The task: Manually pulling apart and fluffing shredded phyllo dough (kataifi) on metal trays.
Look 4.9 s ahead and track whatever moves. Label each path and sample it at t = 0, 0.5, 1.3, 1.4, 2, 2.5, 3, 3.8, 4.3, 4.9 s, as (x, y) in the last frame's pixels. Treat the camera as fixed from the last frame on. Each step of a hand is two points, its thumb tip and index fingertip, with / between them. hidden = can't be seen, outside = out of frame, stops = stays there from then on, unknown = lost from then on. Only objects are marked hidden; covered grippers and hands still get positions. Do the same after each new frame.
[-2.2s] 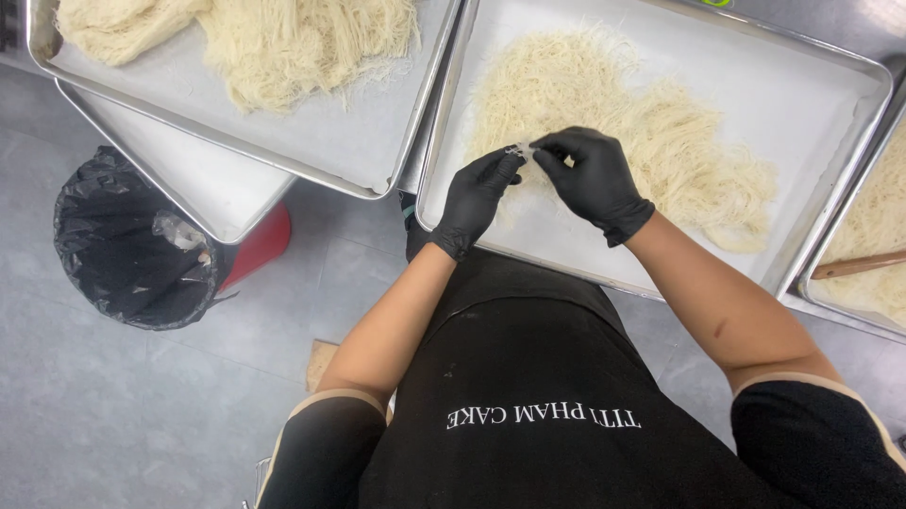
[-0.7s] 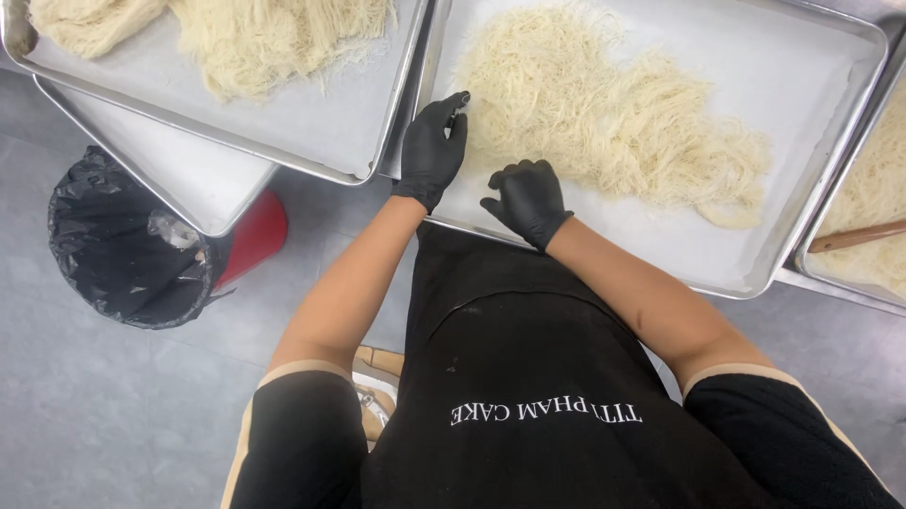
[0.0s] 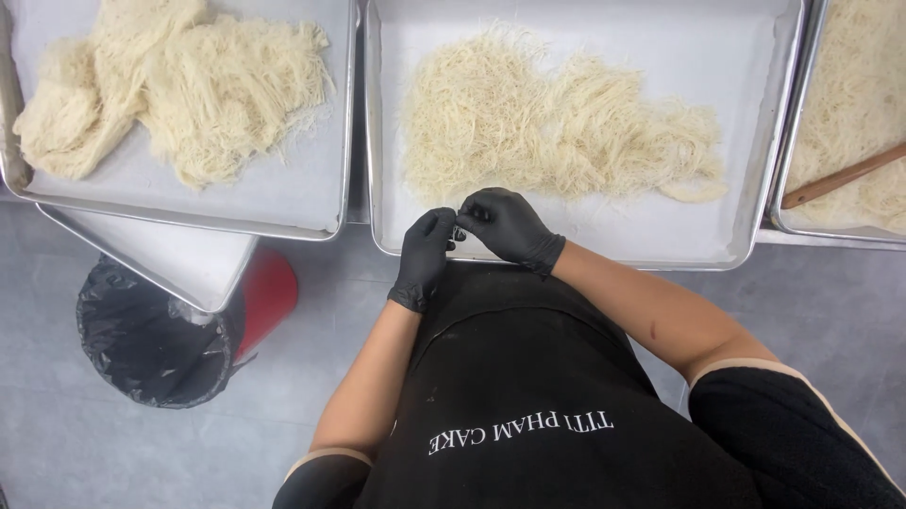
small tuft of shredded phyllo: (456, 232) (454, 212) (451, 177) hidden hidden hidden hidden hidden hidden hidden
handful of shredded phyllo dough: hidden hidden hidden hidden (584, 145) (577, 140) (502, 160) (494, 153) (492, 156) (493, 161)
left hand: (451, 214)/(460, 216) (434, 198)/(429, 185) (444, 172)/(446, 163) (438, 170)/(436, 163) (493, 186)/(497, 144) (551, 173)/(542, 124) (462, 143)/(503, 130) (497, 158)/(518, 156) (483, 150)/(494, 148) (515, 165)/(516, 159)
right hand: (459, 221)/(469, 218) (494, 123)/(504, 134) (476, 160)/(482, 166) (490, 153)/(493, 156) (572, 176)/(567, 152) (592, 160)/(601, 135) (547, 172)/(544, 147) (512, 154)/(514, 137) (539, 159)/(533, 148) (521, 156)/(524, 135)

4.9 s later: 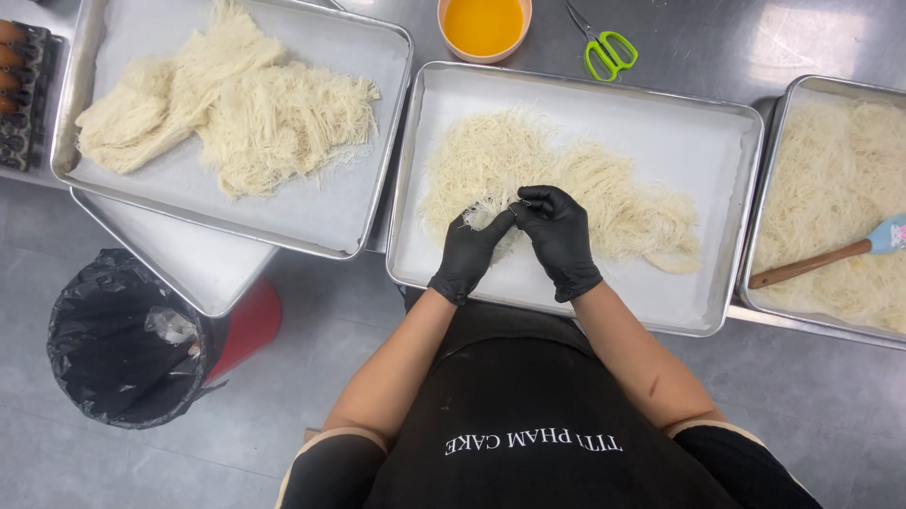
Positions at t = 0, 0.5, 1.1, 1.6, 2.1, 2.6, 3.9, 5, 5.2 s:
handful of shredded phyllo dough: (490, 212) (448, 204) (458, 206) (462, 200) (477, 214) (462, 220) (449, 203) stops
left hand: (510, 216)/(511, 212) (458, 205)/(465, 199) (469, 204)/(474, 198) (471, 197)/(478, 195) (485, 219)/(491, 219) (452, 201)/(464, 202) (457, 200)/(463, 196) (471, 196)/(475, 189) (473, 196)/(477, 188)
right hand: (515, 210)/(520, 194) (503, 200)/(508, 180) (528, 198)/(528, 193) (521, 188)/(522, 194) (493, 209)/(493, 200) (527, 181)/(531, 175) (521, 180)/(519, 176) (477, 209)/(481, 200) (486, 203)/(484, 197)

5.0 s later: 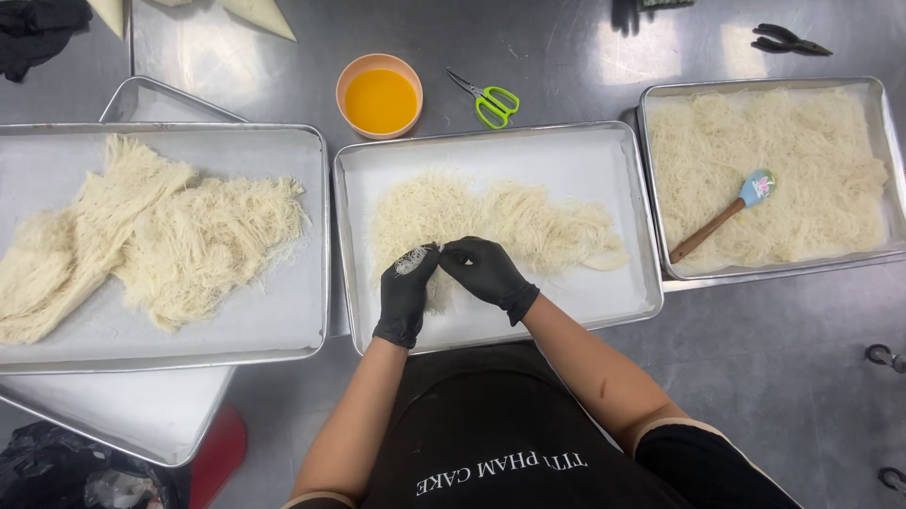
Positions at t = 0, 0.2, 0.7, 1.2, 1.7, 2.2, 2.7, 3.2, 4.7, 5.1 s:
handful of shredded phyllo dough: (418, 263) (417, 260) (406, 257) (389, 261) (413, 263) (422, 261) (421, 252) (416, 261) (431, 263) (440, 265)
left hand: (434, 254)/(435, 247) (436, 254)/(436, 245) (427, 252)/(422, 241) (410, 253)/(404, 242) (433, 259)/(430, 246) (439, 258)/(439, 242) (442, 248)/(438, 232) (437, 254)/(433, 239) (446, 260)/(443, 258) (445, 258)/(455, 259)
right hand: (443, 264)/(443, 255) (449, 256)/(444, 251) (454, 251)/(455, 248) (474, 233)/(475, 232) (440, 253)/(440, 252) (442, 257)/(446, 254) (450, 242)/(454, 243) (448, 255)/(449, 250) (452, 263)/(455, 258) (456, 253)/(455, 248)

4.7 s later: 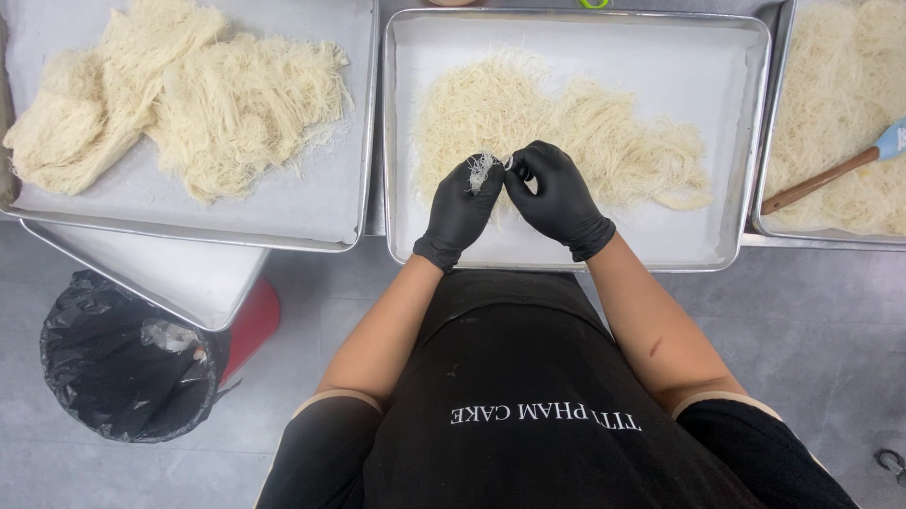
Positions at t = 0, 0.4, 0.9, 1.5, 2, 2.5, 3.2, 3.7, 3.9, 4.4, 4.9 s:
handful of shredded phyllo dough: (483, 171) (491, 174) (480, 170) (473, 173) (456, 163) (424, 164) (463, 166) (477, 163) (468, 159) (479, 159) (462, 158)
left hand: (501, 170)/(496, 167) (498, 168)/(508, 172) (496, 170)/(499, 167) (497, 172)/(498, 169) (471, 159)/(481, 159) (442, 153)/(446, 153) (460, 180)/(455, 142) (490, 172)/(490, 164) (482, 167)/(481, 161) (492, 171)/(495, 160) (478, 166)/(479, 160)
right hand: (507, 176)/(512, 171) (513, 165)/(514, 159) (508, 166)/(506, 164) (505, 170)/(509, 167) (508, 169)/(512, 169) (571, 142)/(572, 141) (505, 180)/(514, 167) (499, 176)/(500, 158) (510, 172)/(506, 153) (503, 171)/(501, 148) (515, 157)/(511, 137)

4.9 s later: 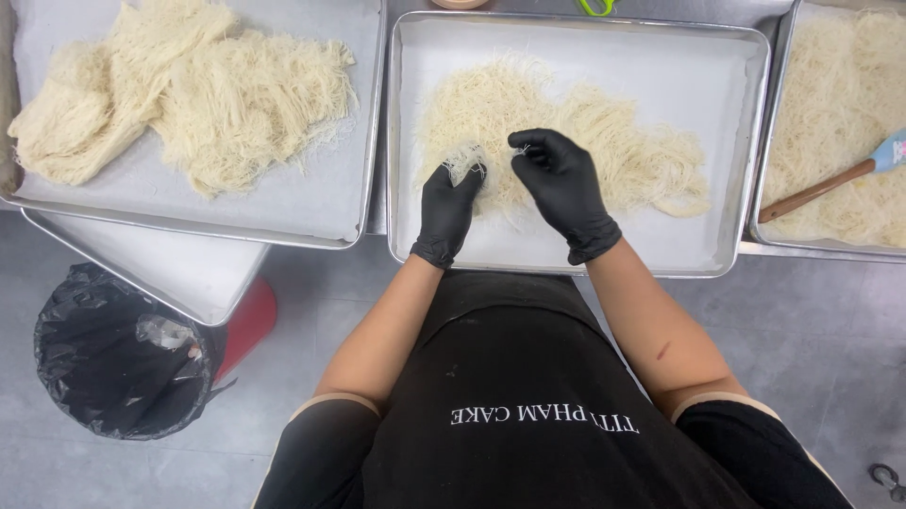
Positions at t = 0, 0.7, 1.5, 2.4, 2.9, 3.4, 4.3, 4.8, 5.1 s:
handful of shredded phyllo dough: (464, 161) (469, 165) (471, 167) (469, 167) (443, 164) (471, 170) (467, 160) (534, 145) (493, 164)
left hand: (480, 169)/(480, 163) (476, 174)/(481, 167) (485, 172)/(487, 162) (482, 172)/(484, 157) (458, 164)/(456, 150) (461, 173)/(472, 154) (477, 171)/(474, 149) (462, 179)/(462, 152) (479, 174)/(479, 146)
right hand: (518, 160)/(514, 140) (512, 163)/(511, 140) (495, 182)/(500, 177) (490, 180)/(498, 173) (511, 148)/(510, 149) (503, 151)/(504, 139) (484, 181)/(485, 162) (561, 138)/(567, 119) (521, 159)/(516, 133)

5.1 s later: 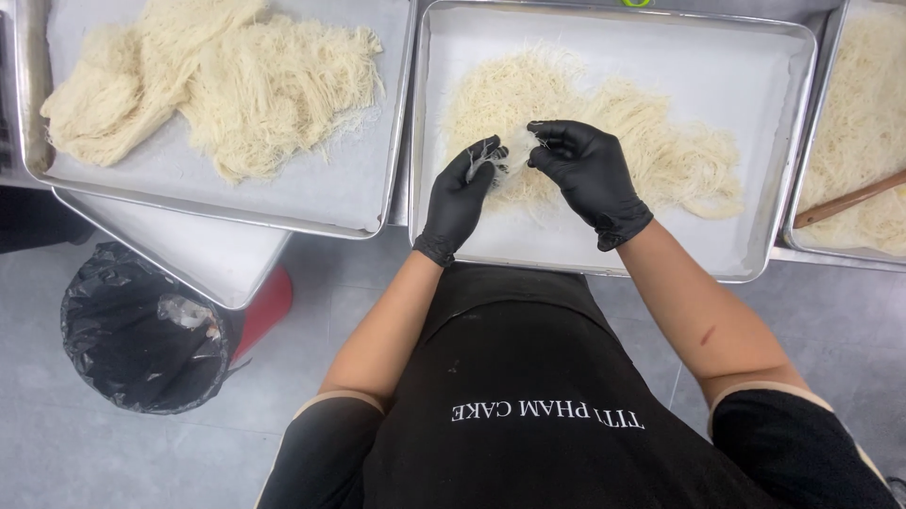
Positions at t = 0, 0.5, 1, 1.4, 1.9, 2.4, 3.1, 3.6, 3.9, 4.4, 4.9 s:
handful of shredded phyllo dough: (507, 158) (512, 169) (509, 160) (495, 174) (473, 170) (494, 169) (484, 164) (481, 157) (463, 157) (496, 162) (470, 163)
left hand: (492, 168)/(494, 140) (505, 173)/(506, 155) (517, 169)/(514, 154) (497, 164)/(499, 149) (486, 164)/(484, 150) (503, 168)/(508, 151) (494, 164)/(500, 143) (476, 176)/(477, 119) (466, 181)/(462, 127) (512, 173)/(513, 146) (464, 165)/(467, 130)
right hand: (536, 154)/(533, 127) (538, 160)/(535, 141) (536, 165)/(535, 158) (537, 155)/(529, 153) (543, 145)/(540, 151) (514, 184)/(518, 180) (519, 164)/(520, 168) (498, 181)/(503, 165) (520, 160)/(523, 155) (521, 161)/(525, 158) (534, 151)/(534, 136)

